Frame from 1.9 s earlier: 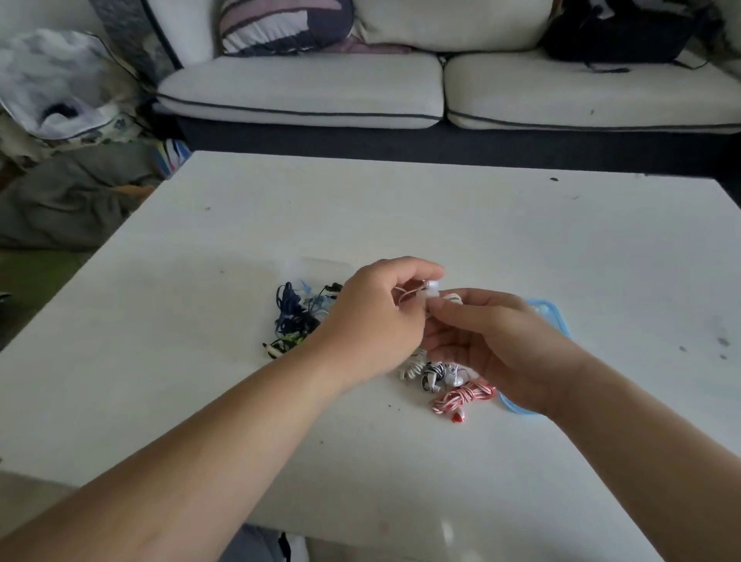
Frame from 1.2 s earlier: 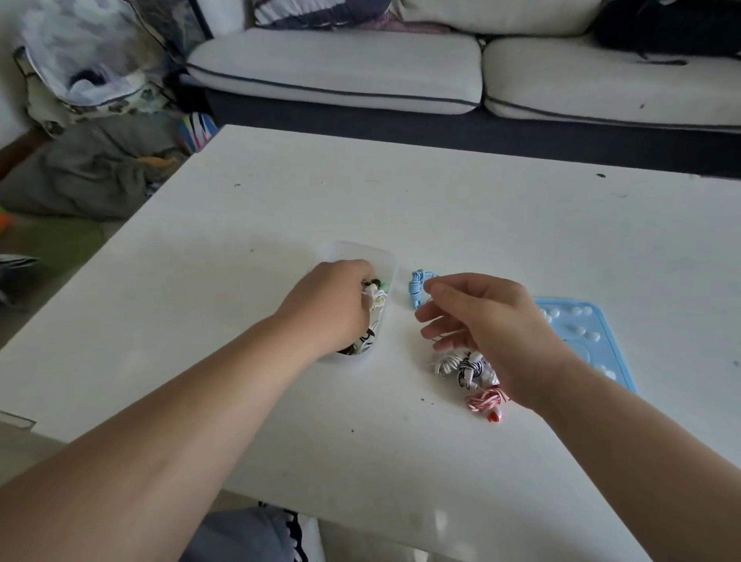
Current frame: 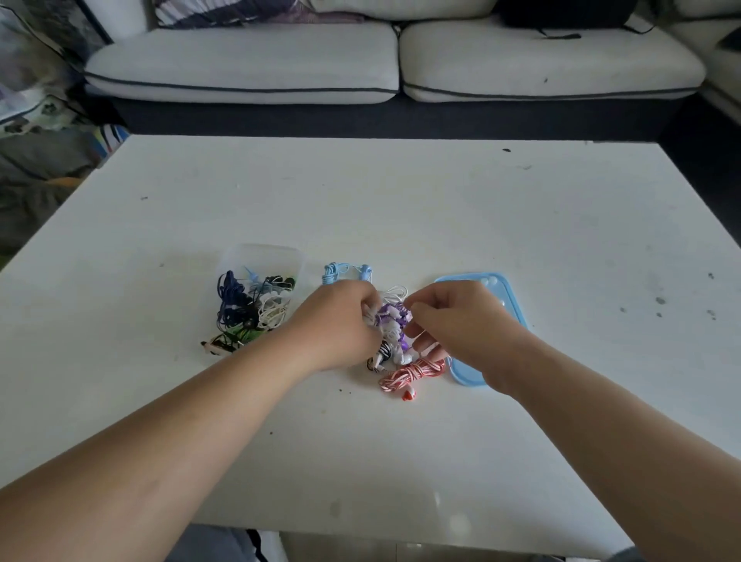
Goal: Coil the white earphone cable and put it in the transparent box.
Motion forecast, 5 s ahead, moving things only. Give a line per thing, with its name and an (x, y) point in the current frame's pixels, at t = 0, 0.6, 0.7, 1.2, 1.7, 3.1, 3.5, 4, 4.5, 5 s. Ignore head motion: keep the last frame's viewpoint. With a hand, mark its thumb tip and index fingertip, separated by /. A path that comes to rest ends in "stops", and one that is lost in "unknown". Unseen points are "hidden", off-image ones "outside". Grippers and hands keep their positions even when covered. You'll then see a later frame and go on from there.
white earphone cable: (383, 323) (396, 302) (402, 302) (451, 312) (457, 314) (436, 346) (432, 343) (461, 305) (467, 292) (470, 288)
left hand: (375, 327)/(378, 317) (420, 277)/(411, 280) (427, 275)/(422, 278) (466, 265)/(471, 266) (465, 265)/(469, 266) (470, 291)/(475, 286) (473, 284)/(479, 278) (474, 270)/(479, 263) (463, 263)/(471, 257) (468, 263)/(475, 256)
right hand: (426, 312)/(406, 314) (429, 297)/(406, 276) (437, 287)/(421, 274) (479, 283)/(468, 285) (491, 293)/(477, 283) (531, 341)/(524, 347) (506, 297)/(501, 301) (499, 281)/(482, 282) (489, 276)/(473, 277) (498, 267)/(477, 272)

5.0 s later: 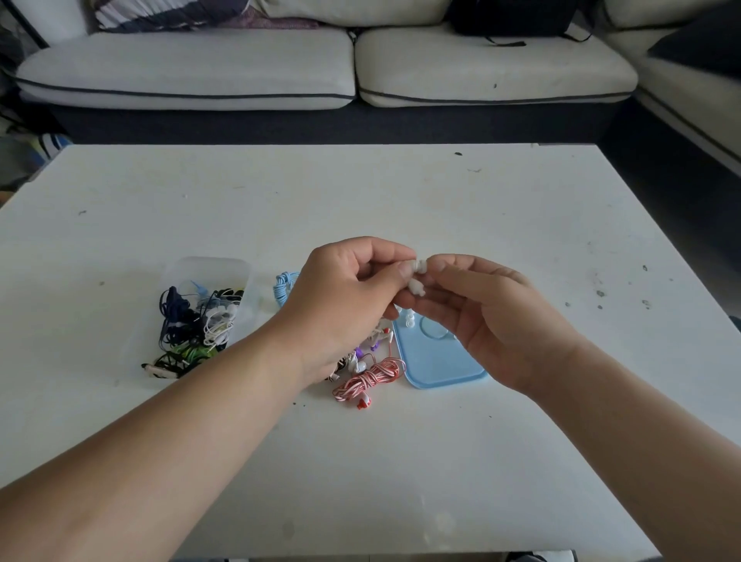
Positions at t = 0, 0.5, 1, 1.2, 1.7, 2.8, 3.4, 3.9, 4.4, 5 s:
white earphone cable: (411, 293) (401, 314) (392, 323) (388, 327) (388, 330) (381, 324) (383, 319) (382, 315) stops
left hand: (406, 268)/(413, 261) (412, 271)/(419, 265) (408, 277)/(418, 267) (408, 277)/(420, 268) (415, 295)/(415, 274) (398, 291)/(394, 263) (403, 277)/(398, 251) (398, 267)/(393, 241) (399, 265)/(397, 236) (392, 267)/(391, 239)
right hand: (434, 272)/(416, 277) (441, 274)/(417, 279) (434, 280)/(411, 283) (435, 282)/(416, 288) (448, 287)/(447, 293) (424, 294)/(419, 292) (428, 281)/(413, 281) (422, 278)/(413, 276) (425, 272)/(416, 274) (422, 271)/(416, 273)

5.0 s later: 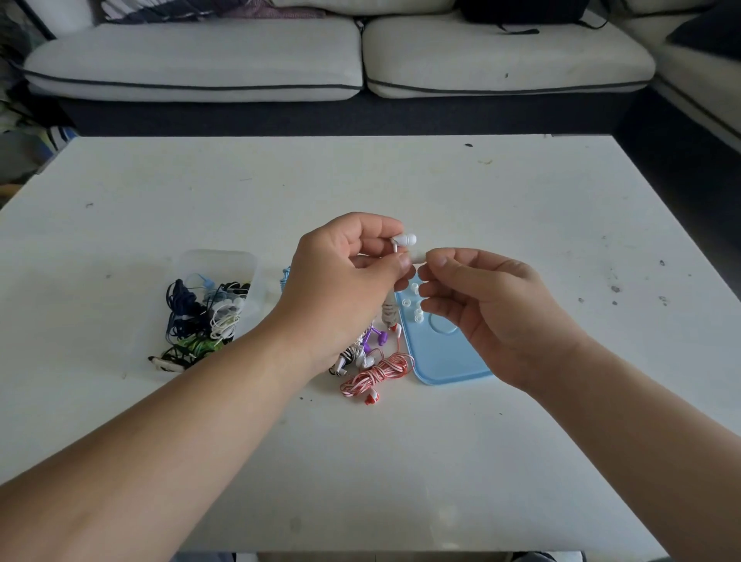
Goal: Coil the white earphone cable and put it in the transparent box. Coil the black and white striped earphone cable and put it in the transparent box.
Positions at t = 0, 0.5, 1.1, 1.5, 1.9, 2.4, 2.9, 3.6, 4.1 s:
white earphone cable: (391, 307) (388, 308) (271, 300) (216, 264) (246, 288) (221, 287) stops
black and white striped earphone cable: (344, 360) (344, 360) (344, 360) (344, 360) (344, 360) (360, 331) (346, 320) (322, 295) (350, 305)
left hand: (402, 261)/(402, 232) (410, 265)/(398, 241) (253, 251)/(245, 232) (187, 263)/(181, 240) (215, 273)/(212, 265) (367, 338)/(345, 321) (376, 336)/(347, 314) (347, 267)/(344, 272) (372, 261)/(386, 264)
right hand: (433, 265)/(427, 267) (427, 269)/(416, 270) (263, 315)/(262, 313) (262, 283)/(260, 285) (317, 271)/(310, 271) (400, 315)/(400, 333) (388, 321)/(385, 331) (377, 308)/(355, 276) (398, 293)/(380, 281)

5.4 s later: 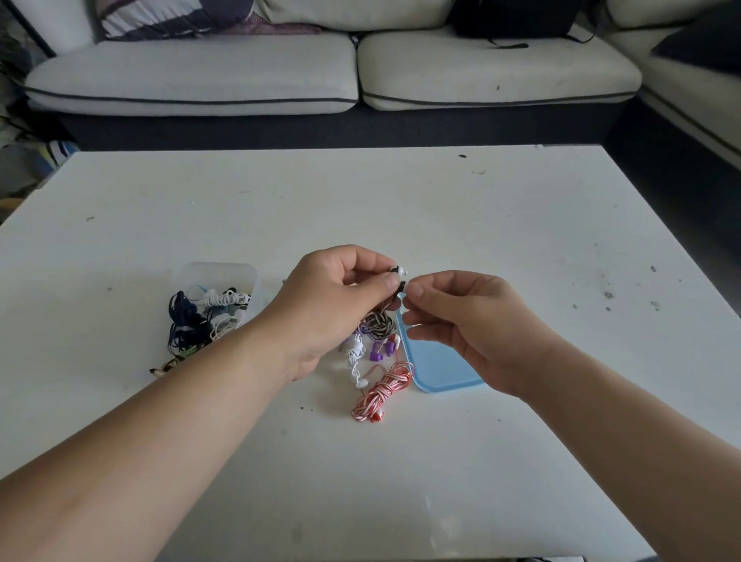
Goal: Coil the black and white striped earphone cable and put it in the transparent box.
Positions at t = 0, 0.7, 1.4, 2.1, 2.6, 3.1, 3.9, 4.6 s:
black and white striped earphone cable: (377, 322) (383, 338) (356, 342) (330, 339) (350, 327) (369, 301) (361, 304) (373, 308)
left hand: (391, 279)/(394, 271) (394, 295)/(397, 278) (369, 297)/(377, 287) (343, 284)/(351, 271) (360, 268)/(364, 257) (376, 253)/(380, 239) (374, 253)/(383, 244) (383, 253)/(394, 246)
right hand: (413, 293)/(408, 299) (466, 304)/(461, 315) (429, 325)/(433, 339) (399, 295)/(400, 288) (441, 253)/(436, 252) (441, 263)/(442, 253) (405, 257)/(394, 251) (414, 256)/(398, 249)

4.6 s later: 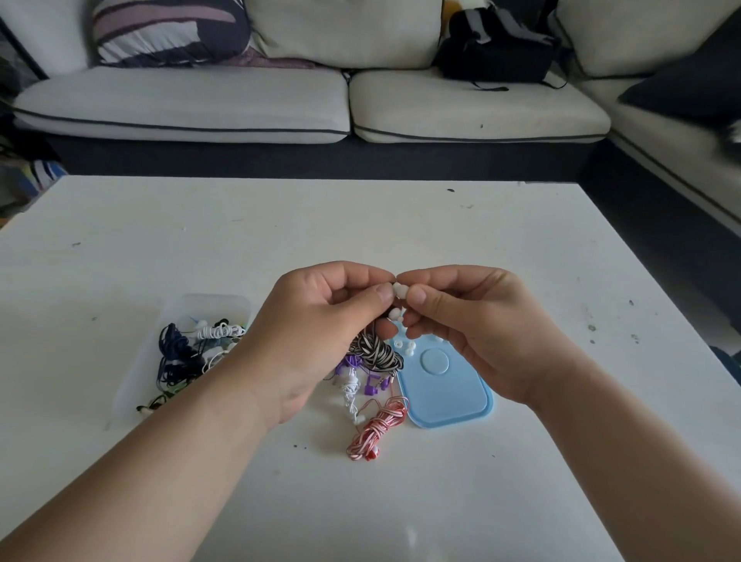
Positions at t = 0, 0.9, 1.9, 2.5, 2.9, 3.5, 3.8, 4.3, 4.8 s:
black and white striped earphone cable: (376, 351) (375, 344) (376, 339) (372, 336) (377, 325) (376, 344) (376, 350) stops
left hand: (384, 295)/(394, 287) (383, 291)/(378, 283) (382, 291)/(381, 281) (375, 285)/(376, 277) (373, 282)/(374, 276) (377, 287)/(385, 280) (382, 292)/(387, 288) (384, 301)/(396, 294) (381, 297)/(392, 287)
right hand: (416, 300)/(398, 291) (402, 290)/(394, 294) (409, 289)/(394, 285) (402, 295)/(389, 288) (395, 292)/(384, 280) (409, 291)/(396, 293) (412, 302)/(395, 297) (409, 308)/(392, 307) (410, 302)/(395, 303)

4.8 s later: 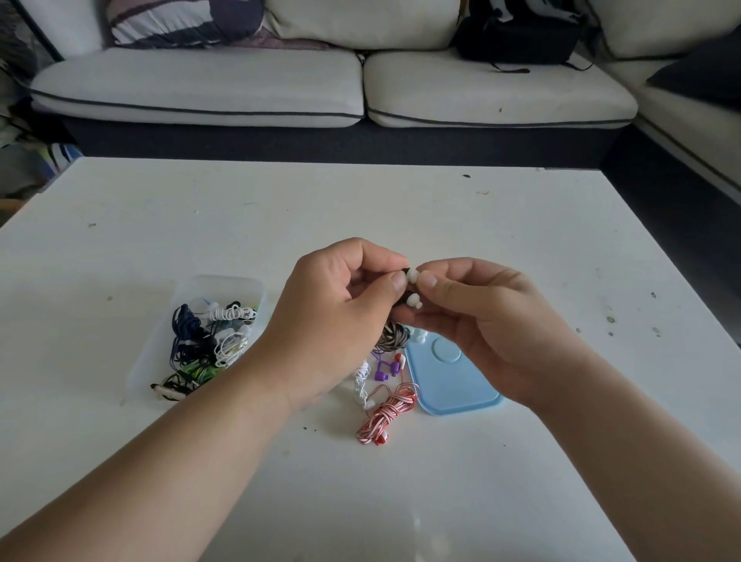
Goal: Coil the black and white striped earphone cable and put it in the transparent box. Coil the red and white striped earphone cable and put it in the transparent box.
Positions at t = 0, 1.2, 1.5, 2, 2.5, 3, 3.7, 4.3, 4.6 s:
black and white striped earphone cable: (393, 335) (385, 342) (387, 345) (328, 348) (212, 338) (174, 350) stops
red and white striped earphone cable: (387, 414) (387, 414) (387, 414) (387, 414) (387, 414) (387, 414) (382, 390) (338, 337) (336, 339)
left hand: (395, 280)/(406, 270) (391, 286)/(400, 283) (390, 289)/(402, 286) (338, 295)/(339, 286) (200, 333)/(212, 330) (317, 334)/(321, 341) (404, 357)/(387, 376) (387, 308)/(363, 299) (363, 298)/(393, 280)
right hand: (426, 285)/(409, 286) (425, 285)/(414, 274) (422, 288)/(410, 281) (388, 294)/(376, 293) (252, 335)/(242, 347) (342, 320)/(329, 335) (442, 348)/(419, 352) (393, 342)/(376, 327) (413, 315)/(389, 305)

